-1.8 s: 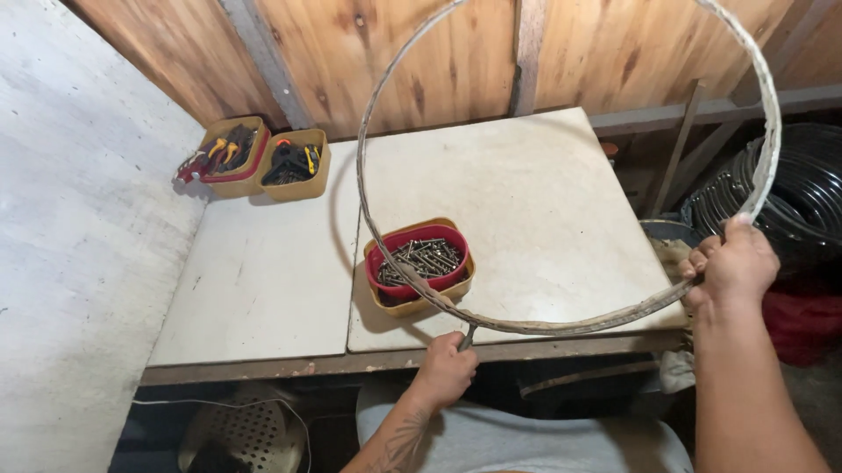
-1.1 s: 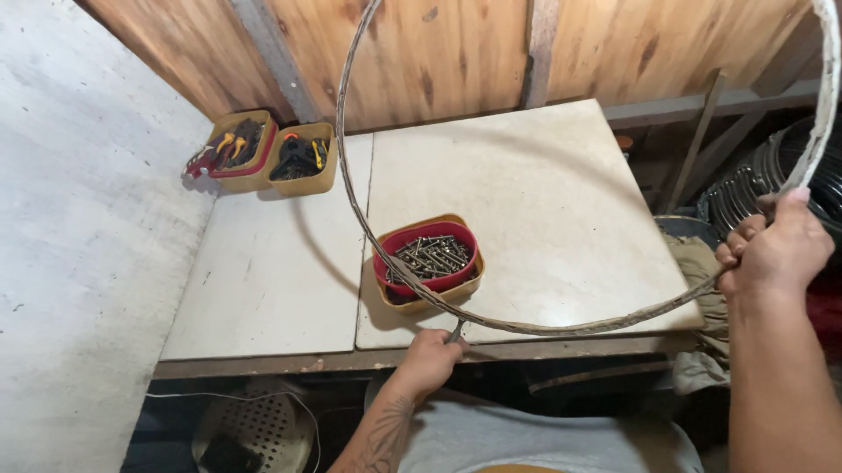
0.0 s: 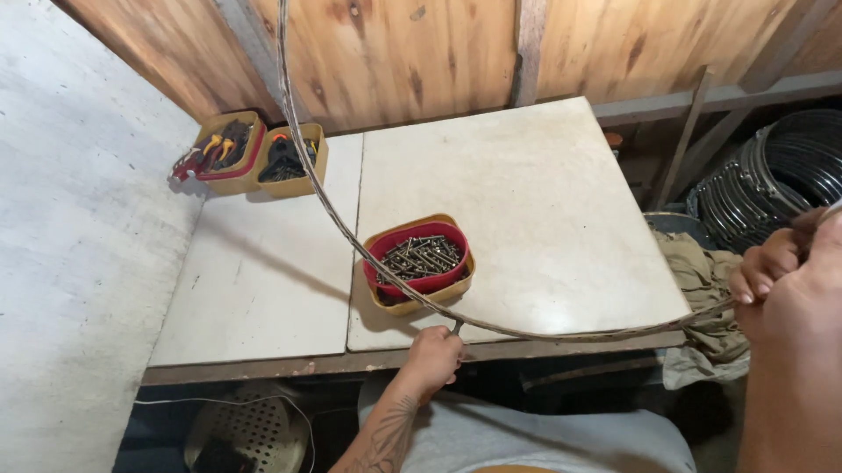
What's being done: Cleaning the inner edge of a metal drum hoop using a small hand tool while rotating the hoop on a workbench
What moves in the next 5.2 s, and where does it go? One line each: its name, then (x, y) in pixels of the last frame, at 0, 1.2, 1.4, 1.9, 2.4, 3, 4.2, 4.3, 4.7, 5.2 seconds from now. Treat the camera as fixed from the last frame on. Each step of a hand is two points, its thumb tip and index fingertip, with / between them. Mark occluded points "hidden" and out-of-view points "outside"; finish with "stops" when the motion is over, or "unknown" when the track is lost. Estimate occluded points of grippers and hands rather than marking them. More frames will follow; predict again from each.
metal drum hoop: (592, 112) (577, 123) (577, 121) (585, 115) (570, 124) (566, 128) (575, 122) (566, 133) (565, 135) (576, 119)
left hand: (456, 348)/(448, 349) (465, 354)/(448, 363) (468, 356)/(451, 362) (460, 347)/(451, 357) (462, 351)/(446, 357) (465, 350)/(449, 362) (461, 352)/(447, 359) (461, 353)/(448, 359) (465, 348)/(452, 359) (474, 352)/(457, 357)
right hand: (833, 219)/(800, 234) (795, 187)/(757, 206) (798, 188)/(760, 207) (807, 189)/(767, 206) (783, 188)/(753, 207) (774, 193)/(743, 210) (786, 195)/(755, 215) (772, 190)/(748, 212) (766, 197)/(736, 216) (792, 195)/(755, 213)

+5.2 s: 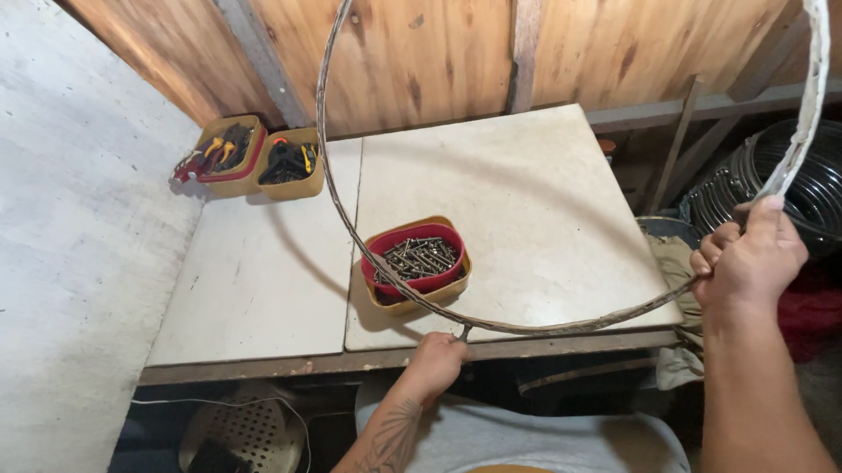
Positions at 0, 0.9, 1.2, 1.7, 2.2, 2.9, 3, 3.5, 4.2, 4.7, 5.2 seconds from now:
metal drum hoop: (570, 125) (554, 151) (566, 138) (573, 131) (572, 130) (552, 153) (557, 152) (562, 145) (526, 211) (515, 227) (516, 228)
small metal hand tool: (463, 336) (462, 341) (461, 338) (467, 340) (469, 339) (467, 343) (466, 344) (446, 341) (417, 334) (347, 319) (336, 308)
left hand: (470, 354)/(453, 358) (462, 358)/(449, 365) (468, 356)/(447, 363) (472, 358)/(466, 367) (473, 361)/(458, 357) (473, 363)/(464, 363) (476, 363)/(466, 370) (453, 358)/(437, 367) (426, 347)/(421, 360) (341, 322)/(352, 319) (322, 310)/(337, 313)
right hand: (777, 199)/(742, 216) (742, 211)/(716, 229) (763, 211)/(732, 226) (776, 207)/(742, 224) (776, 204)/(742, 220) (736, 216)/(709, 235) (741, 217)/(714, 235) (752, 213)/(721, 229) (683, 249)/(670, 257) (674, 261)/(652, 276) (674, 267)/(649, 269)

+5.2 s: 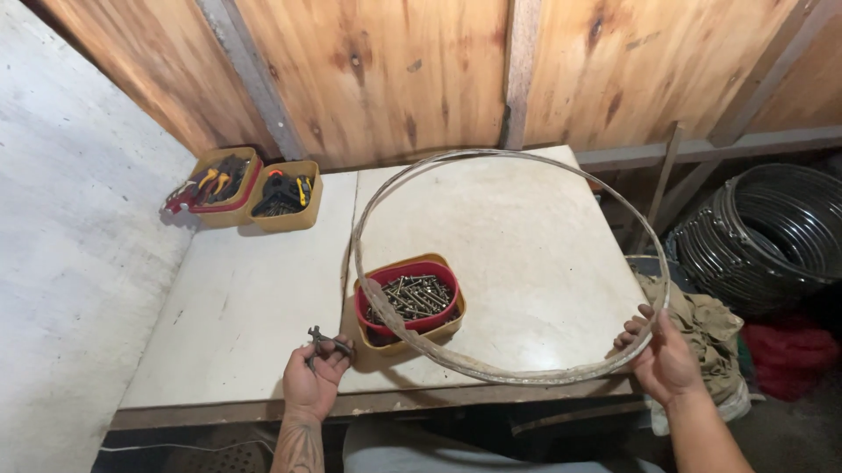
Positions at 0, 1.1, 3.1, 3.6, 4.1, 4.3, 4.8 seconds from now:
metal drum hoop: (510, 265) (512, 262) (512, 262) (512, 260) (527, 213) (541, 192) (543, 179)
small metal hand tool: (326, 344) (328, 339) (324, 333) (346, 359) (427, 393) (430, 390) (433, 385)
left hand: (312, 346)/(327, 349) (315, 341)/(328, 346) (320, 334)/(326, 335) (353, 363)/(357, 359) (432, 419)/(442, 416) (431, 416)/(445, 409) (439, 409)/(443, 410)
right hand: (665, 307)/(641, 309) (698, 346)/(727, 329) (714, 275)/(716, 277) (652, 257)/(657, 276) (694, 246)/(676, 255) (726, 234)/(703, 238) (738, 225)/(713, 227)

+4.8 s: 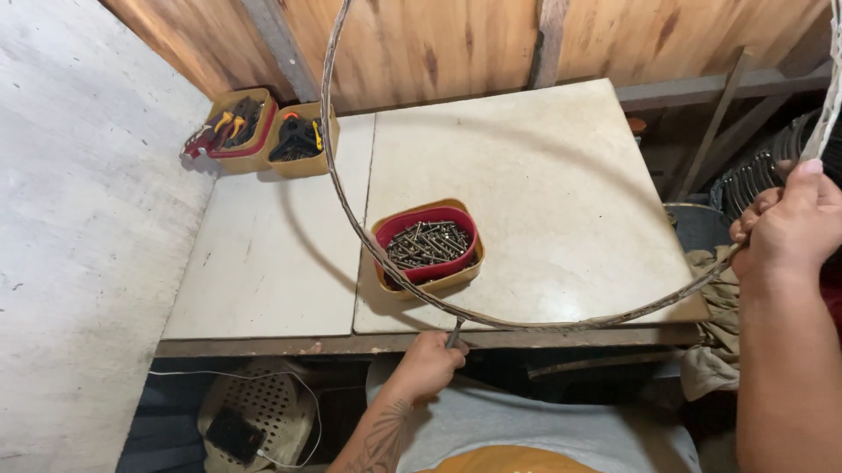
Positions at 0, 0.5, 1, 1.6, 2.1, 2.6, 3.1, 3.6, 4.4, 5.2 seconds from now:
metal drum hoop: (585, 112) (591, 108) (615, 100) (616, 90) (585, 117) (599, 116) (610, 108) (628, 86) (599, 120) (627, 90)
small metal hand tool: (454, 334) (453, 327) (463, 312) (464, 306) (466, 316) (458, 313) (467, 312) (466, 303) (465, 312) (473, 309)
left hand: (459, 357)/(463, 358) (459, 350)/(442, 351) (470, 336)/(456, 332) (467, 330)/(464, 330) (466, 333)/(451, 339) (467, 336)/(452, 338) (476, 335)/(460, 335) (469, 326)/(465, 328) (470, 333)/(455, 337) (472, 339)/(465, 331)
right hand: (817, 167)/(784, 170) (824, 159)/(790, 162) outside/(821, 148) outside/(830, 150) (811, 143)/(785, 159) (829, 157)/(798, 170) outside/(817, 165) outside (809, 180)/(786, 187) outside

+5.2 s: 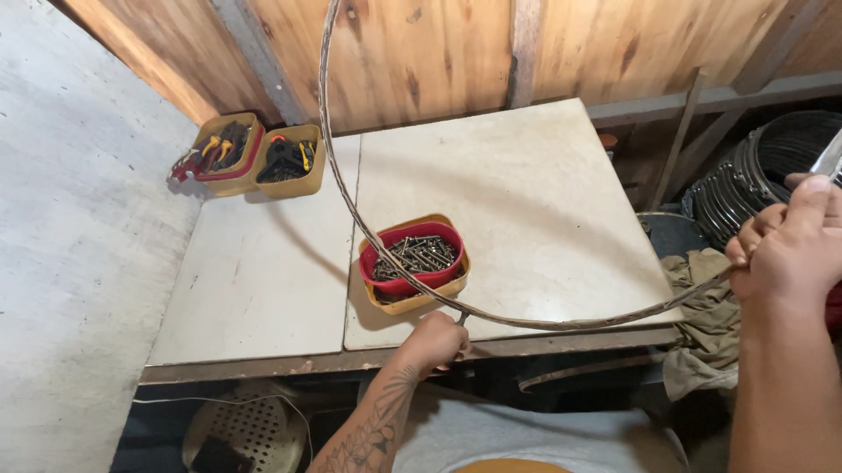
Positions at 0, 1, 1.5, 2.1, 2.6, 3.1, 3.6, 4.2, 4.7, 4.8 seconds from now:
metal drum hoop: (592, 108) (588, 120) (590, 116) (588, 113) (589, 121) (592, 113) (590, 106) (581, 126) (592, 114) (593, 114)
right hand: (812, 189)/(797, 185) (791, 188)/(764, 198) (805, 184)/(777, 187) (805, 178)/(776, 184) (793, 193)/(764, 202) (808, 194)/(785, 191) (818, 197)/(803, 191) (784, 194)/(759, 202) (812, 196)/(781, 200) (814, 195)/(782, 198)

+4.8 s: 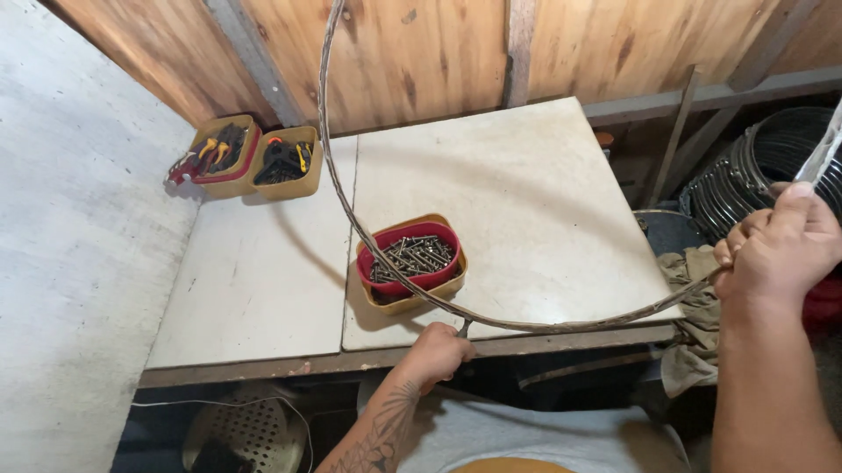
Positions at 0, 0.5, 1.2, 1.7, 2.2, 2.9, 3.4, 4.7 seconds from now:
metal drum hoop: (587, 112) (591, 103) (571, 124) (557, 120) (563, 104) (557, 96) (557, 108) (575, 108)
small metal hand tool: (463, 330) (462, 321) (459, 328) (443, 325) (445, 321) (446, 323) (436, 324) (439, 317)
left hand: (468, 355)/(450, 346) (461, 343)/(460, 343) (463, 349)/(448, 351) (453, 345)/(435, 346) (454, 342)/(439, 342) (448, 341)/(437, 346) (439, 338)/(425, 345) (440, 337)/(436, 343)
right hand: (807, 190)/(775, 193) (816, 205)/(799, 197) (767, 197)/(744, 205) (746, 178)/(725, 189) (776, 185)/(749, 194) (763, 175)/(738, 187) (790, 175)/(727, 181) (818, 170)/(784, 189)

